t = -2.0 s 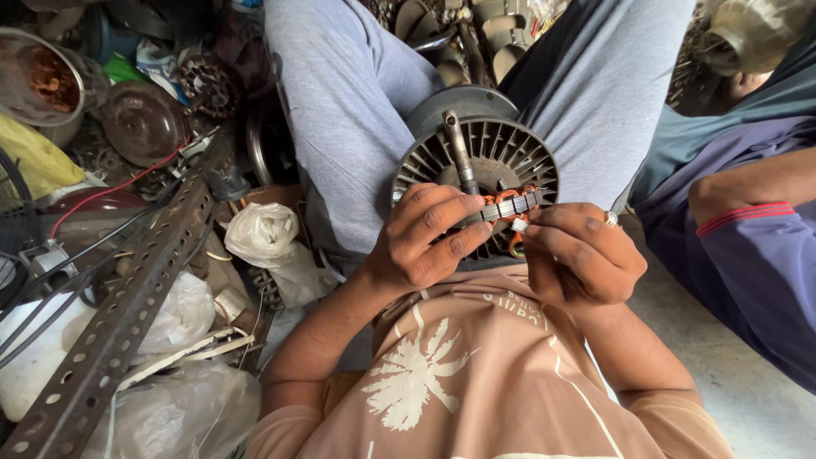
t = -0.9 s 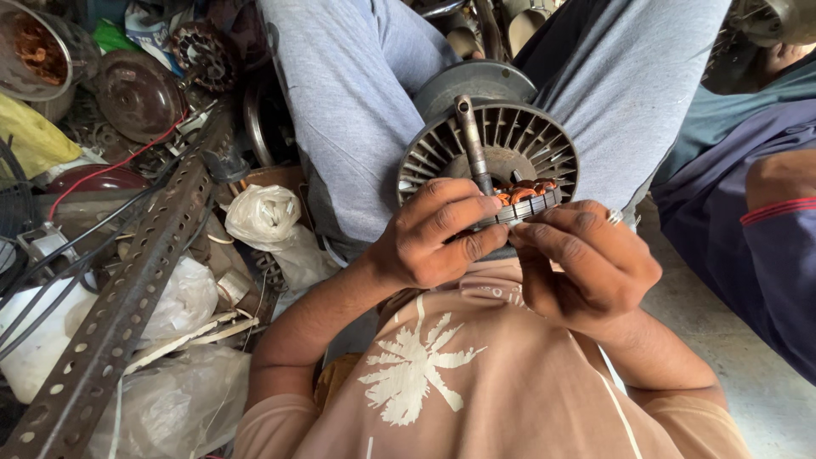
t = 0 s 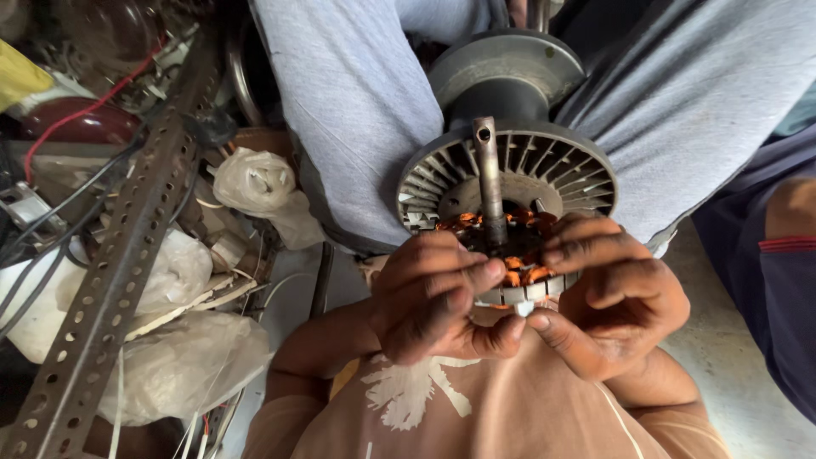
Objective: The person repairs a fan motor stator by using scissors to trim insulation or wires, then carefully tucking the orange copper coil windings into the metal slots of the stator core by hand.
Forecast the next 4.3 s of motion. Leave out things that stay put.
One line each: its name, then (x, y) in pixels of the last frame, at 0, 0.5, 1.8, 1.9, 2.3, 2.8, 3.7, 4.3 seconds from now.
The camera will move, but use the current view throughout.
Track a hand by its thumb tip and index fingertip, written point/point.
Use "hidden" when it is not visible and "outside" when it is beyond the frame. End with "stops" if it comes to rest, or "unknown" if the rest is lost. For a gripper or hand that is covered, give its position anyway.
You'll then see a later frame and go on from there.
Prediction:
fan motor stator with copper windings and shaft: (505, 259) (500, 239) (515, 276) (515, 276) (507, 277) (512, 257) (510, 262) (498, 269)
small white insulation strip: (524, 307) (522, 271) hidden hidden hidden hidden hidden hidden
small white insulation strip: hidden hidden hidden hidden (583, 300) (529, 311) (515, 313) hidden
left hand: (525, 318)/(467, 280) (522, 294)/(484, 269) (470, 333)/(473, 328) (481, 354)/(483, 344) (532, 299)/(556, 303) (503, 291)/(508, 298) (500, 302)/(510, 301) (491, 296)/(502, 304)
right hand: (535, 314)/(597, 298) (541, 296)/(603, 286) (487, 357)/(493, 361) (497, 370)/(516, 384) (607, 291)/(615, 309) (549, 307)/(550, 317) (526, 302)/(537, 312) (526, 303)/(505, 302)

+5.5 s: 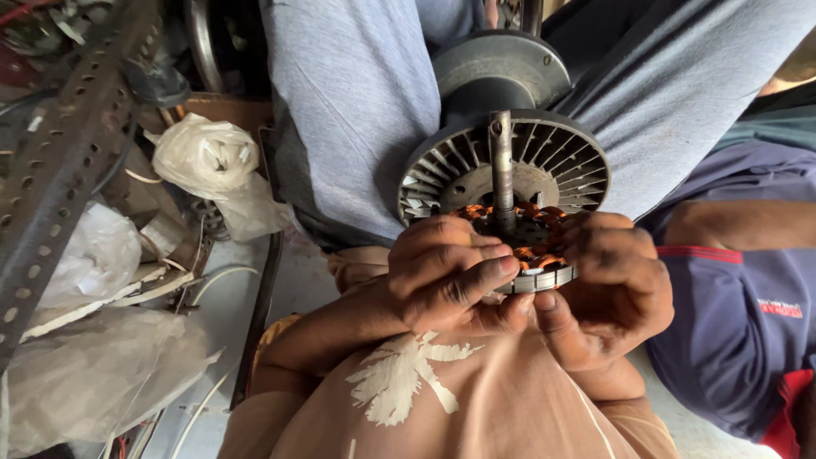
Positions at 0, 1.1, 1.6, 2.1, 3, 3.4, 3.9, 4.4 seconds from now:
fan motor stator with copper windings and shaft: (507, 250) (529, 257) stops
left hand: (533, 310)/(515, 264) (432, 222)/(427, 209) (438, 224)/(427, 209) (457, 256)/(436, 239) (476, 331)/(466, 304) (488, 341)/(483, 307) (476, 294)/(475, 263) (442, 248)/(439, 248)
right hand: (540, 292)/(590, 264) (599, 350)/(623, 319) (563, 320)/(580, 314) (483, 288)/(498, 279) (472, 329)/(476, 324) (479, 360)/(492, 336) (485, 293)/(500, 296) (505, 276)/(513, 279)

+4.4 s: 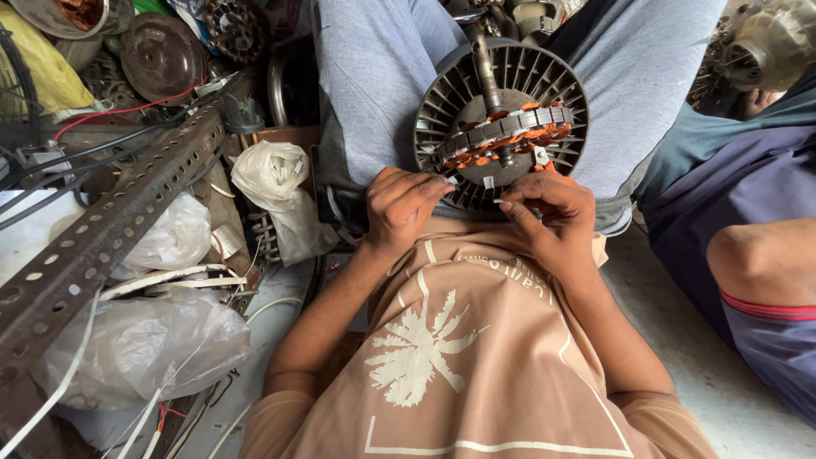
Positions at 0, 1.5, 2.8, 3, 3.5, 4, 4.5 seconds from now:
fan motor stator with copper windings and shaft: (502, 135) (497, 137) (476, 116) (477, 119) (474, 119) (465, 124) (462, 116)
small white insulation strip: hidden (516, 150) (500, 151) (498, 150) (500, 157) (495, 154) (491, 151)
left hand: (448, 186)/(444, 182) (501, 177)/(503, 159) (487, 154)/(480, 82) (483, 158)/(485, 86) (485, 159)/(485, 89) (470, 160)/(482, 93) (487, 162)/(466, 96)
right hand: (505, 203)/(510, 198) (533, 142)/(532, 141) (523, 164)/(505, 135) (522, 166)/(506, 139) (525, 167)/(505, 142) (505, 157)/(495, 139) (498, 150)/(525, 144)

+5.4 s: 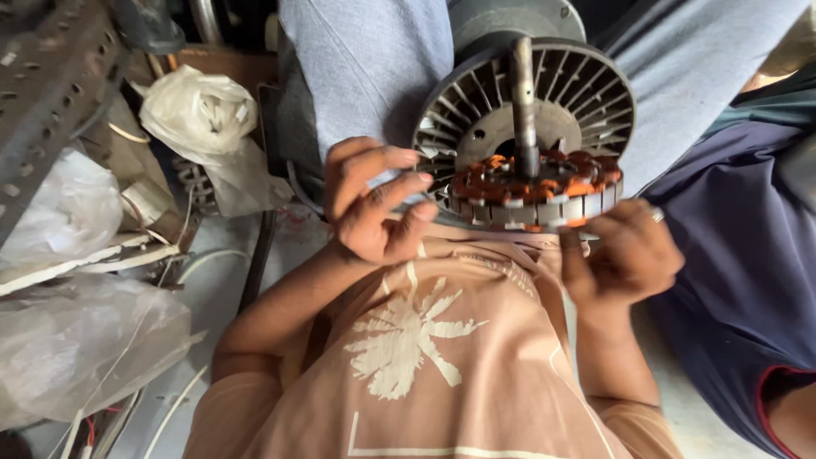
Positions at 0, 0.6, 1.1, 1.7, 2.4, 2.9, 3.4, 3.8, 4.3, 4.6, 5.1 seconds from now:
fan motor stator with copper windings and shaft: (535, 189) (546, 175) (565, 201) (565, 183) (547, 176) (545, 176) (546, 177) (545, 175) (552, 174) stops
small white insulation strip: hidden hidden (611, 222) (590, 220) (574, 209) (572, 210) (618, 208) (581, 205) (618, 221) (586, 210) (576, 210)
left hand: (436, 202)/(429, 171) (511, 261)/(500, 240) (597, 225)/(605, 218) (542, 202)/(556, 210) (533, 197)/(555, 202) (534, 211)/(552, 207) (538, 212)/(552, 208) (537, 209)/(549, 206) (533, 219)/(548, 216) (532, 223)/(546, 219) (535, 229)/(547, 220)
right hand: (568, 222)/(587, 216) (512, 259)/(516, 254) (618, 222)/(638, 229) (603, 218)/(615, 222) (595, 214)/(596, 203) (586, 206)/(595, 205) (637, 214)/(643, 212) (597, 199)/(609, 204) (631, 212)/(645, 213) (596, 218)/(609, 221) (594, 231)/(600, 218)

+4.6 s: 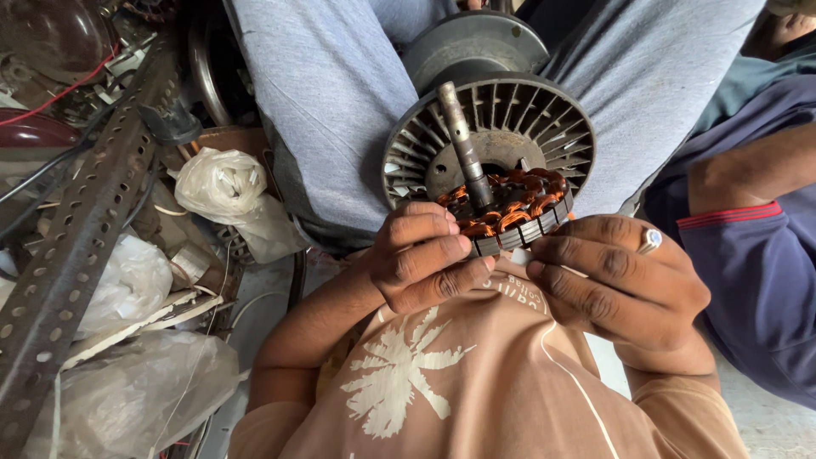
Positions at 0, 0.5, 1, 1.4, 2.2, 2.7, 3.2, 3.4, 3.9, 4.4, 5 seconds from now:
fan motor stator with copper windings and shaft: (495, 214) (493, 214) (490, 218) (483, 221) (481, 226) (478, 227) (464, 277) (475, 273) (485, 257) (492, 255) (492, 254)
small white insulation strip: (520, 256) (509, 257) (526, 260) (537, 258) (496, 270) (573, 247) (552, 268) (544, 276) (523, 296) (514, 293) (511, 302)
left hand: (492, 260)/(493, 262) (496, 266)/(493, 264) (499, 264)/(494, 268) (495, 266)/(490, 265) (492, 277)/(491, 269) (491, 275)/(490, 276) (495, 339)/(438, 316) (484, 282)/(450, 276) (501, 287)/(492, 261) (474, 299)/(477, 253) (478, 292)/(484, 263)
right hand: (531, 263)/(545, 264) (530, 277)/(533, 263) (552, 254)/(560, 259) (546, 244)/(558, 250) (520, 262)/(520, 267) (569, 243)/(587, 249) (504, 325)/(509, 320) (513, 340)/(514, 341) (539, 287)/(549, 300) (535, 291)/(539, 294) (529, 297)/(526, 305)

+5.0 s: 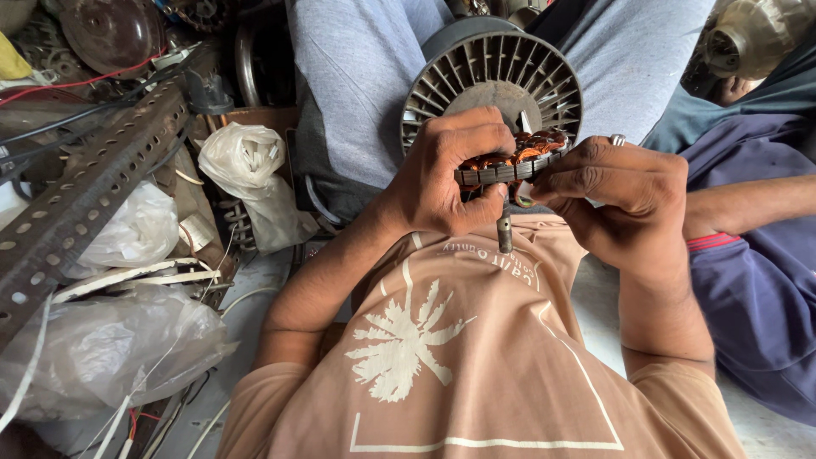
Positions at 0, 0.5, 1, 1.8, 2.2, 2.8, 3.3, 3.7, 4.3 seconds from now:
fan motor stator with copper windings and shaft: (506, 163) (505, 162) (506, 162) (496, 168) (485, 142) (485, 163) (486, 146) (487, 156) (488, 176)
small white insulation strip: (525, 191) (515, 183) (516, 181) (508, 191) (497, 154) hidden hidden hidden hidden
left hand: (496, 187)/(502, 157) (492, 183)/(500, 160) (499, 179)/(496, 161) (497, 200)/(494, 157) (478, 164)/(483, 116) (484, 177)/(486, 138) (487, 153)/(483, 133) (488, 169)/(485, 145) (496, 203)/(486, 172)
right hand: (540, 191)/(540, 183) (528, 192)/(527, 184) (530, 190)/(526, 180) (516, 197)/(540, 188) (515, 166)/(505, 159) (513, 179)/(495, 180) (521, 176)/(494, 161) (510, 167)/(523, 153) (502, 202)/(523, 184)

